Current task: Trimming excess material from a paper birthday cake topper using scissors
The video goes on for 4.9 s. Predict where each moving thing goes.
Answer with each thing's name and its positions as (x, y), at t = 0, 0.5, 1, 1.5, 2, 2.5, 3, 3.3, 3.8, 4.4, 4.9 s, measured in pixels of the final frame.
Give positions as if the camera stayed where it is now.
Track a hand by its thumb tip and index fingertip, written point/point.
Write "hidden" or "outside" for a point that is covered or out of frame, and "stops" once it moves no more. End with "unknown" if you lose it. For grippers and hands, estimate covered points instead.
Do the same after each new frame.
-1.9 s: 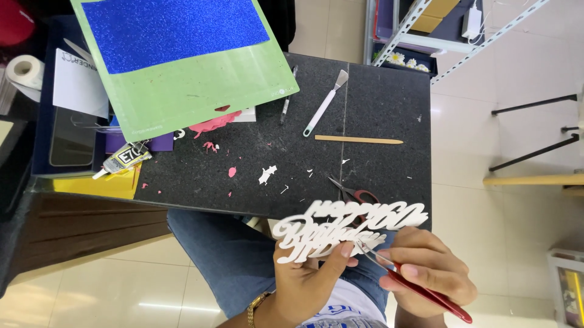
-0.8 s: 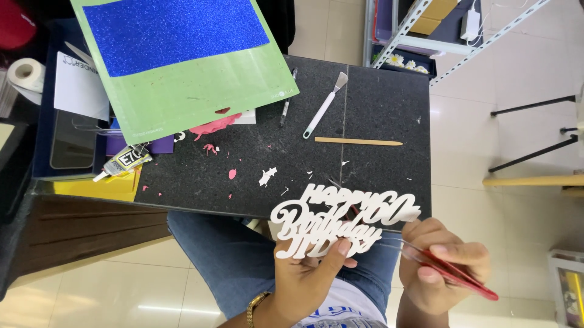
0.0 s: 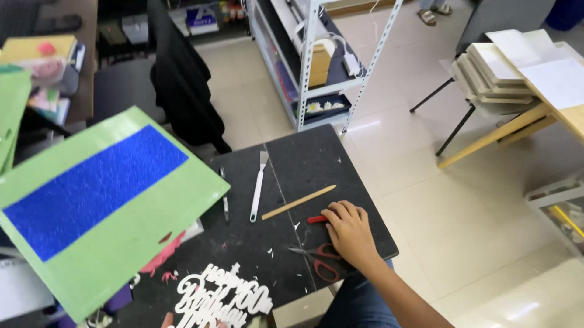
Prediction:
white paper birthday cake topper: (219, 301) (221, 253) (225, 162) (227, 144) (238, 153) (266, 164) (271, 170) (272, 170) (273, 173) (275, 188) (282, 199)
red-handled scissors: (318, 256) (308, 237) (317, 239) (305, 208) (256, 223) (265, 227) (260, 227) (256, 227) (265, 230) (294, 241) (295, 242)
red tweezers: (321, 219) (323, 195) stops
right hand: (329, 223)/(324, 214) (310, 247)/(314, 236) (318, 238)/(319, 230) (321, 225)/(300, 199) (277, 254)/(280, 220) (283, 253)/(298, 232) (280, 254)/(293, 230) (276, 253)/(290, 233) (286, 259)/(292, 232) (311, 269)/(310, 226) (312, 256)/(324, 224)

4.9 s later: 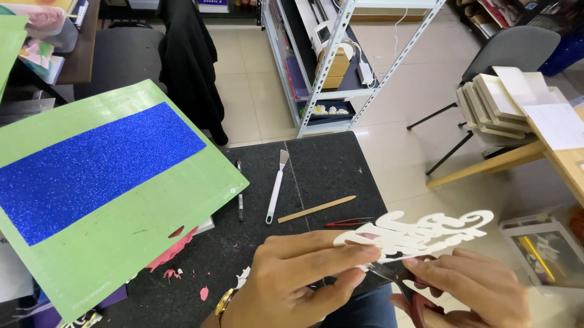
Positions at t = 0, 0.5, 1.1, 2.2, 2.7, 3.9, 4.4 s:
white paper birthday cake topper: (409, 237) (405, 234) (407, 238) (408, 237) (410, 241) (396, 233) (393, 258)
red-handled scissors: (403, 283) (409, 276) (412, 274) (410, 283) (413, 285) (476, 242) (458, 255)
left hand: (361, 265)/(373, 249) (358, 262)/(369, 244) (361, 266)/(371, 249) (363, 267)/(372, 241) (364, 270)/(379, 246) (371, 252)/(362, 211) (372, 246)/(381, 242)
right hand: (388, 295)/(407, 263) (398, 280)/(417, 260) (411, 278)/(419, 262) (395, 314)/(400, 266) (397, 313)/(408, 276) (444, 272)/(457, 226) (418, 264)/(463, 236)

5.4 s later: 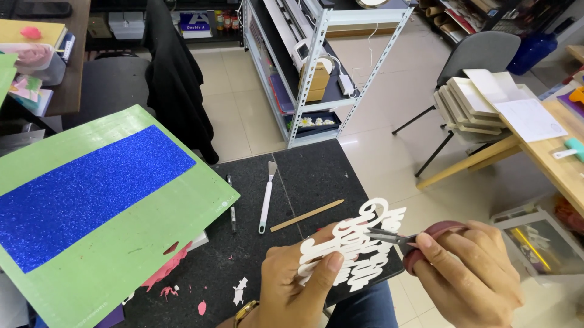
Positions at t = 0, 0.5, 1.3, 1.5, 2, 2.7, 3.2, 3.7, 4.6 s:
white paper birthday cake topper: (354, 246) (355, 247) (347, 234) (345, 230) (348, 228) (347, 217) (343, 223) (352, 218) (365, 231)
red-handled scissors: (411, 243) (410, 244) (433, 232) (420, 246) (425, 241) (432, 242) (416, 265) (436, 242) (443, 246)
left hand: (336, 255)/(352, 227) (338, 261)/(354, 229) (320, 236)/(337, 201) (321, 235)/(334, 199) (313, 237)/(292, 155) (356, 242)/(359, 234) (348, 250)/(336, 229) (354, 245)/(340, 217) (363, 258)/(355, 218)
right hand: (410, 238)/(424, 241) (407, 241)/(422, 242) (428, 265)/(409, 219) (387, 266)/(400, 231) (388, 253)/(407, 227) (407, 267)/(408, 224) (405, 298)/(391, 254) (400, 262)/(408, 229) (412, 263)/(416, 228)

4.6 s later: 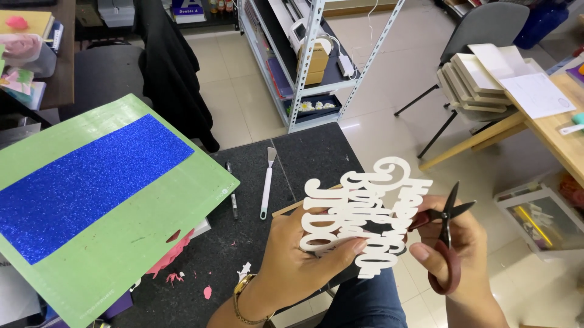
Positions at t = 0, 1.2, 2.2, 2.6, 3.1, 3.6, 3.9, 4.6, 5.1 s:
white paper birthday cake topper: (363, 215) (369, 226) (364, 228) (365, 229) (349, 208) (351, 212) (354, 214) (354, 216) (355, 222)
red-handled scissors: (443, 228) (396, 253) (400, 251) (401, 251) (411, 256) (398, 277) (393, 275) stops
left hand: (360, 243)/(351, 203) (343, 240)/(328, 214) (337, 237)/(311, 216) (336, 237)/(310, 216) (335, 234)/(299, 183) (329, 233)/(307, 177) (332, 234)/(315, 182) (333, 236)/(315, 183) (333, 239)/(320, 186)
right hand: (412, 246)/(416, 210) (395, 251)/(406, 239) (401, 252)/(412, 242) (403, 250)/(414, 242) (398, 287)/(401, 235) (395, 310)/(374, 261) (393, 310)/(370, 258) (395, 315)/(364, 266) (397, 318)/(367, 276)

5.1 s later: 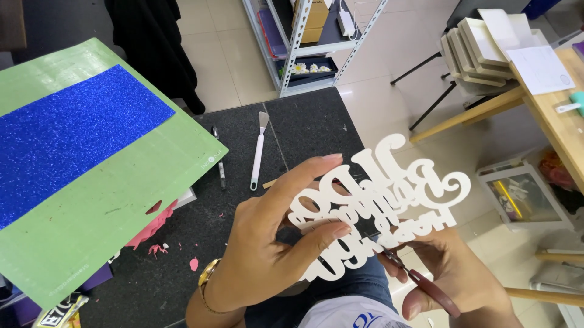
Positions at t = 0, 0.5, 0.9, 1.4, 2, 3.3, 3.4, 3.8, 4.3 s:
white paper birthday cake topper: (374, 208) (374, 206) (375, 200) (386, 208) (342, 223) (357, 255) (359, 259) (355, 256) (346, 260)
red-handled scissors: (405, 269) (405, 267) (411, 250) (473, 214) (394, 218) (396, 290) (395, 294) (378, 309) (372, 315)
left hand: (345, 226)/(332, 162) (345, 225)/(329, 161) (353, 222)/(323, 155) (375, 233)/(342, 164) (319, 230)/(324, 241) (342, 287)/(332, 270) (341, 289)/(326, 262) (319, 287)/(311, 259) (318, 284)/(307, 257)
right hand: (411, 314)/(373, 261) (402, 310)/(379, 259) (409, 294)/(391, 245) (424, 228)/(442, 196) (365, 230)/(379, 212) (398, 309)/(383, 275) (398, 318)/(382, 283) outside/(374, 305) outside/(363, 310)

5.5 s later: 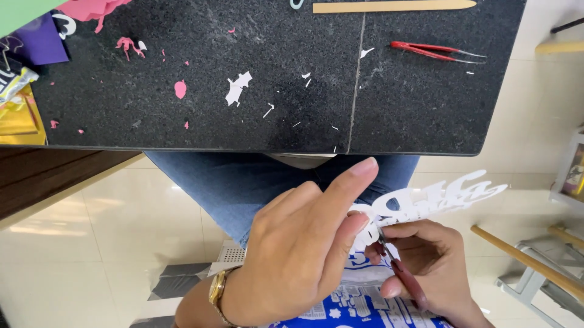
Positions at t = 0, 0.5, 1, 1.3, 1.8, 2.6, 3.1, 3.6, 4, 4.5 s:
white paper birthday cake topper: (416, 204) (414, 202) (419, 198) (419, 198) (410, 207) (401, 180) (384, 153) (403, 158) (426, 156) (381, 209)
red-handled scissors: (394, 261) (392, 259) (391, 256) (397, 259) (397, 262) (410, 280) (460, 159) (466, 182) (476, 197) (464, 185)
left hand: (359, 215)/(363, 167) (362, 216)/(363, 170) (359, 215)/(353, 170) (351, 212)/(344, 162) (352, 215)/(349, 159) (331, 200)/(319, 148) (351, 205)/(318, 138) (290, 154)/(280, 128) (362, 182)/(365, 173) (343, 200)/(347, 173)
right hand: (390, 294)/(383, 235) (389, 291)/(383, 235) (389, 292)/(384, 236) (393, 293)/(385, 235) (397, 299)/(384, 243) (410, 311)/(397, 252) (420, 185)/(464, 160) (416, 187)/(469, 168) (415, 195)/(480, 161) (422, 199)/(451, 166)

